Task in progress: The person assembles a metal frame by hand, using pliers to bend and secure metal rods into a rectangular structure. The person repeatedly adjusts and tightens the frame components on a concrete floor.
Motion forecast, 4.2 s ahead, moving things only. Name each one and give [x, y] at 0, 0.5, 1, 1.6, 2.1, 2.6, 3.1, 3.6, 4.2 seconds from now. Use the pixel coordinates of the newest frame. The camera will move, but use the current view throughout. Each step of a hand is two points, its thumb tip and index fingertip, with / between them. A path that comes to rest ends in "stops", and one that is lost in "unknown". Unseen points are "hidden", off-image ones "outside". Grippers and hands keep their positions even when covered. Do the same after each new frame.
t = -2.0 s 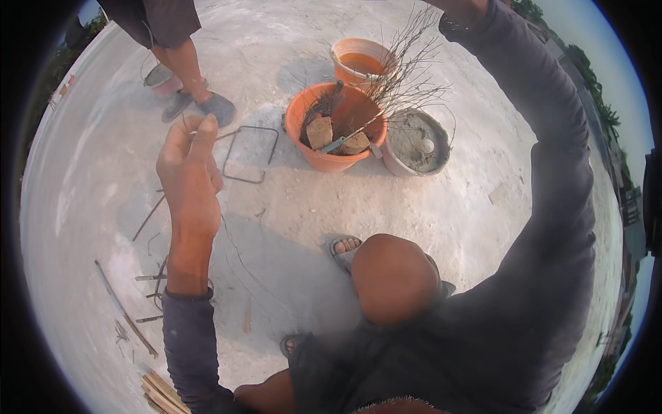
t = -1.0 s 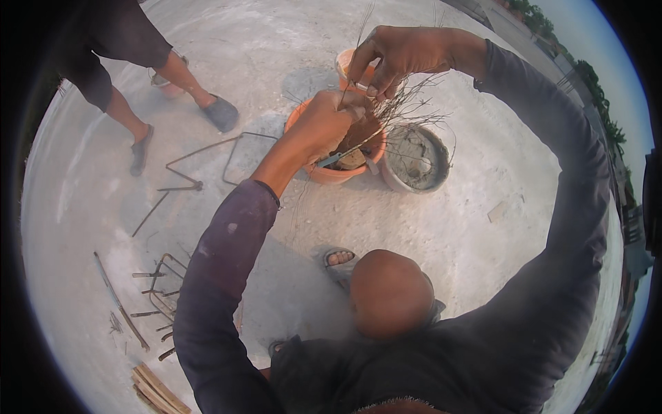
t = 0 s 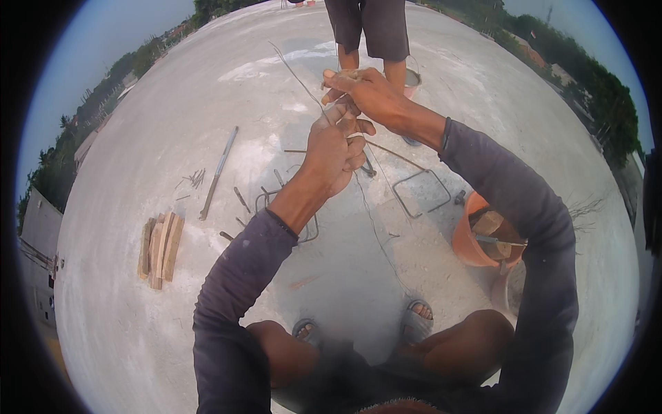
thin tie wire: [357, 178] [324, 213] [335, 205] [355, 240] [365, 250] [389, 226] [395, 231] [375, 235] [363, 243]
left hand: [354, 114]/[363, 107] [338, 218]/[344, 205] [337, 217]/[346, 222] [343, 262]/[350, 266] [350, 287]/[360, 288] [360, 281]/[363, 279] [376, 206]/[373, 204] [374, 235]/[376, 239] [351, 191]/[361, 192]
right hand: [328, 77]/[333, 92] [303, 164]/[301, 176] [333, 101]/[324, 107] [405, 142]/[415, 139] [374, 254]/[374, 263] [388, 226]/[383, 229] [393, 232]/[388, 235] [375, 245]/[371, 246] [364, 256]/[362, 258]

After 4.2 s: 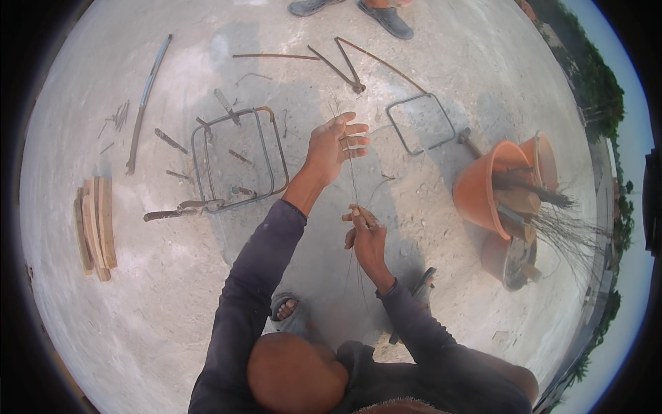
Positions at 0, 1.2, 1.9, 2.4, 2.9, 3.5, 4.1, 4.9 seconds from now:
thin tie wire: [355, 195] [373, 205] [348, 251] [321, 224] [334, 225] [328, 227] [322, 215] [321, 233]
gray square rebar stirrup: [234, 158] [234, 158] [234, 158] [236, 157] [233, 148] [232, 156] [237, 145] [236, 143]
left hand: [340, 118]/[352, 118] [376, 120]/[394, 132] [302, 174]/[313, 184] [210, 201]/[209, 201] [206, 200]/[211, 195] [202, 201]/[212, 198] [201, 195]/[211, 190] [199, 195]/[211, 190]
right hand: [355, 213]/[349, 210] [363, 89]/[360, 87] [312, 201]/[310, 208] [270, 163]/[285, 166] [271, 155]/[286, 161] [273, 151]/[282, 158] [282, 148]/[290, 155] [282, 147]/[287, 154]

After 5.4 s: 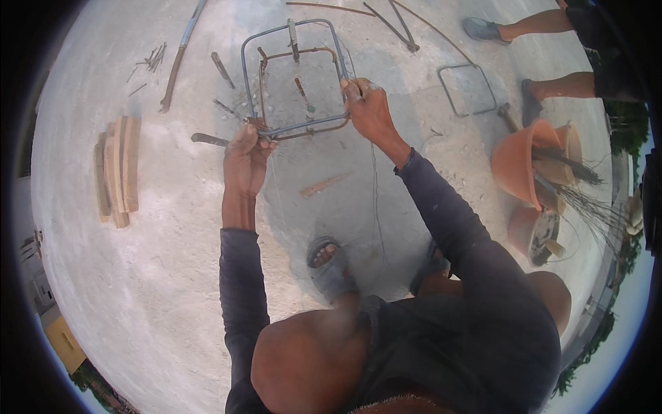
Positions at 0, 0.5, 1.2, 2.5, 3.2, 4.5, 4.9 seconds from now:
thin tie wire: [373, 166] [376, 159] [372, 160] [394, 180] [390, 188] [370, 190] [369, 198]
gray square rebar stirrup: [295, 75] [298, 74] [301, 71] [306, 82] stops
left hand: [249, 122]/[264, 120] [296, 137]/[284, 123] [302, 126]/[302, 114] [296, 130]/[302, 115] [304, 127]/[295, 131] [297, 128]/[289, 123] [299, 127]/[288, 122]
right hand: [343, 83]/[345, 95] [342, 80]/[343, 95] [339, 80]/[339, 95] [386, 112]/[375, 108] [344, 126]/[338, 128] [328, 125]/[322, 128] [330, 133]/[322, 132]

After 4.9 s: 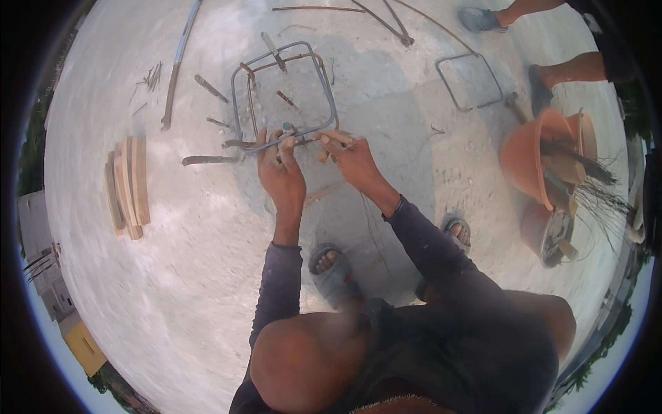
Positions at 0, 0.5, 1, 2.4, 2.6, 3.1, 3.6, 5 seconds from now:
thin tie wire: [364, 202] [346, 199] [341, 203] [310, 138] [319, 139] [294, 117] [289, 130] [292, 215]
left hand: [287, 136]/[278, 130] [288, 135]/[288, 136] [286, 137]/[289, 140] [286, 140]/[290, 132] [298, 137]/[292, 135] [275, 99]/[269, 96] [268, 133]/[261, 136] [289, 136]/[286, 141]
right hand: [320, 138]/[314, 137] [312, 134]/[305, 137] [306, 137]/[302, 138] [300, 128]/[295, 134] [298, 131]/[294, 136] [297, 122]/[293, 142] [295, 122]/[290, 137] [331, 168]/[336, 167]

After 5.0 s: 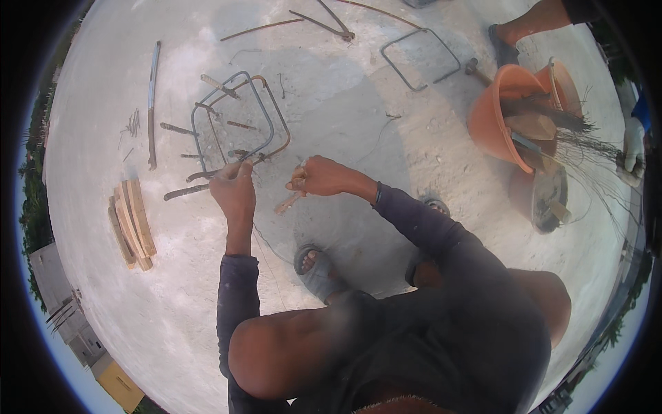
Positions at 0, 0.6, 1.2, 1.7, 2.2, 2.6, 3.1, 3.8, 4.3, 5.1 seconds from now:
thin tie wire: [259, 230] [233, 175] [259, 208] [274, 200] [274, 205] [269, 195] stops
gray square rebar stirrup: [233, 122] [233, 122] [233, 122] [233, 122] [233, 122] [233, 122] [241, 122] [245, 116] [247, 112] [241, 113]
long metal pliers: [330, 22] [330, 22] [330, 20] [332, 22] [353, 67] [353, 64] [365, 63] [391, 109] [364, 208] [270, 69]
left hand: [247, 161]/[247, 165] [250, 169]/[248, 172] [247, 167]/[262, 167] [259, 161]/[266, 166] [256, 167]/[254, 164] [218, 190]/[219, 186] [193, 112]/[202, 112] [199, 97]/[208, 100] [196, 92]/[202, 95] [196, 90]/[197, 93]
right hand: [291, 181]/[299, 178] [347, 34]/[357, 23] [348, 36]/[357, 22] [351, 38]/[355, 21] [369, 80]/[367, 72] [368, 76]/[347, 78] [369, 77]/[351, 73] [362, 102]/[362, 89] [350, 213]/[357, 209] [255, 87]/[277, 79]

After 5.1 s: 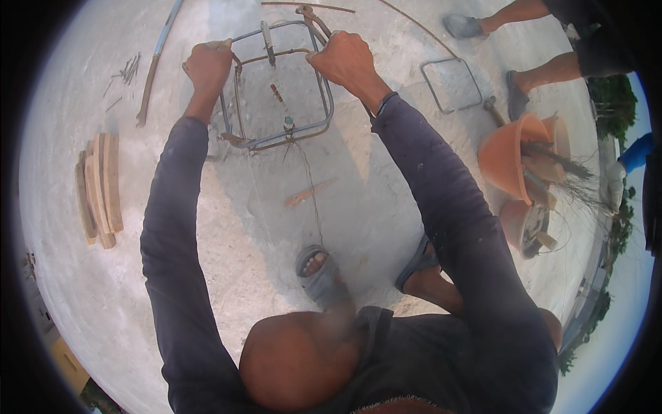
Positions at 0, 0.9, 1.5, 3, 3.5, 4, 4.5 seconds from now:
thin tie wire: [311, 186] [311, 186] [311, 186] [294, 150] [297, 170] [311, 189] [290, 157]
long metal pliers: [331, 47] [335, 60] [296, 220] [313, 188] [323, 198] [330, 179] [318, 202]
left hand: [229, 42]/[226, 47] [233, 40]/[238, 48] stops
right hand: [310, 58]/[333, 60] [317, 54]/[334, 62] [288, 228]/[288, 232] [303, 189]/[307, 192] [308, 183]/[297, 197] [323, 198]/[349, 173] [317, 209]/[302, 213]

